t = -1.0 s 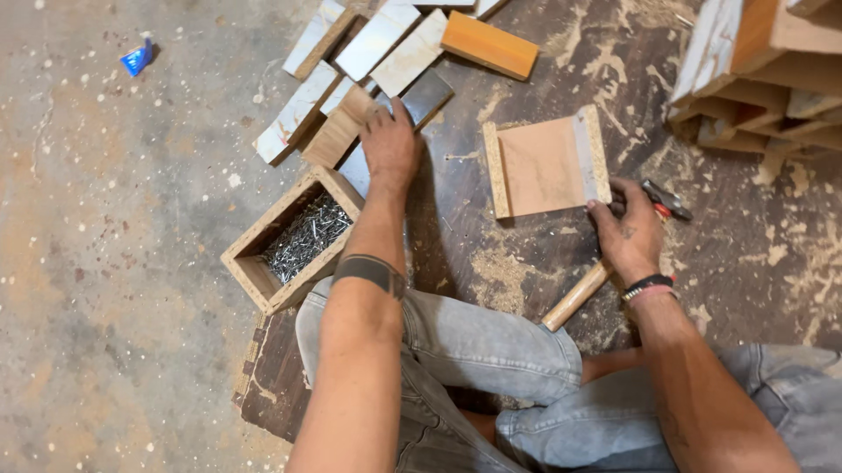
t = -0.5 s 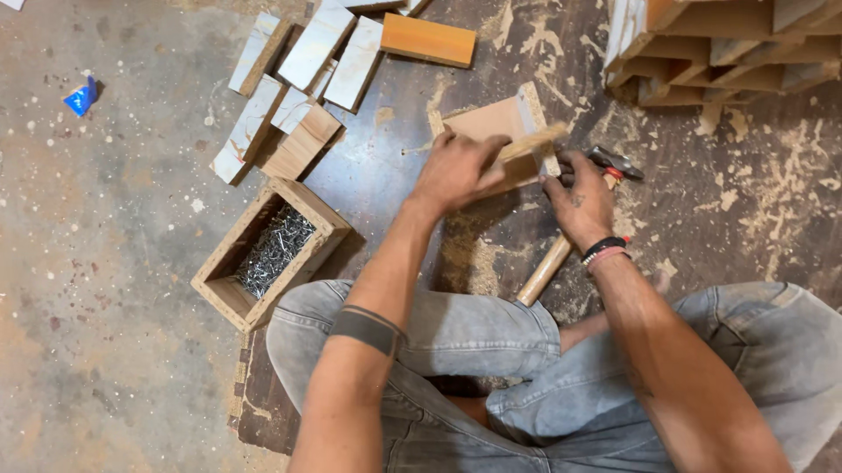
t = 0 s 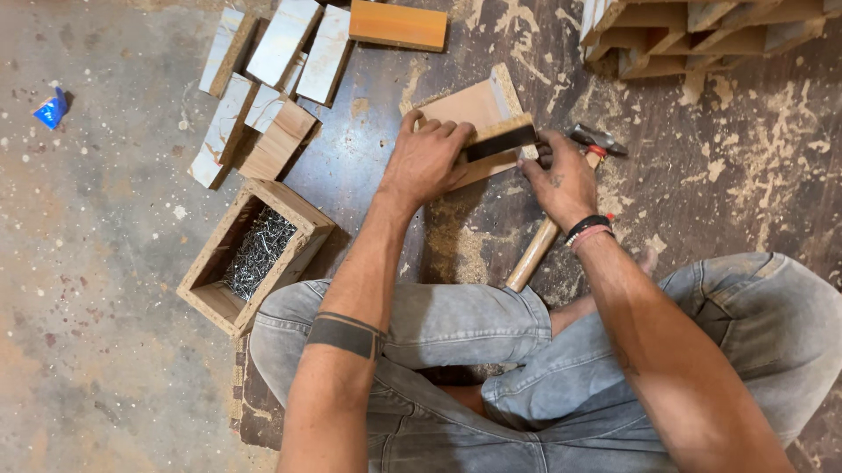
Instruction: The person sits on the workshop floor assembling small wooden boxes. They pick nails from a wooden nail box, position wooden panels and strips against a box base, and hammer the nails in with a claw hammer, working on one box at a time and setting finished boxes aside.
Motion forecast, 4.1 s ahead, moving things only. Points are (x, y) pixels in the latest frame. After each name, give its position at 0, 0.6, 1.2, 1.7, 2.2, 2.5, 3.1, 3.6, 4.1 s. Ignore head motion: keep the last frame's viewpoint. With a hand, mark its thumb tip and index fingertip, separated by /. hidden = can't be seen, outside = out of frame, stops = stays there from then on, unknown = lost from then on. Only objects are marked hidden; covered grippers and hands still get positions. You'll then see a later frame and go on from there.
dark-faced chipboard strip: (489, 141) (481, 134) (487, 136) (485, 141) (477, 141) (473, 138) (486, 138) (481, 136) (365, 85)
partly assembled wooden box base with two sides: (471, 121) (470, 124) (469, 128) (469, 134) (465, 137) (463, 133) (468, 133) (467, 135) (473, 139)
left hand: (459, 156)/(463, 141) (451, 159)/(454, 145) (451, 181)/(441, 149) (446, 185)/(441, 149) (448, 172)/(440, 149) (446, 172)/(438, 150) (457, 171)/(454, 142) (453, 166)/(446, 157) (377, 120)/(352, 114)
right hand: (526, 166)/(540, 137) (528, 160)/(543, 131) (528, 159)/(542, 111) (526, 155)/(539, 108) (522, 161)/(538, 115) (521, 161)/(537, 114) (524, 160)/(545, 111) (532, 159)/(551, 124) (528, 160)/(542, 133)

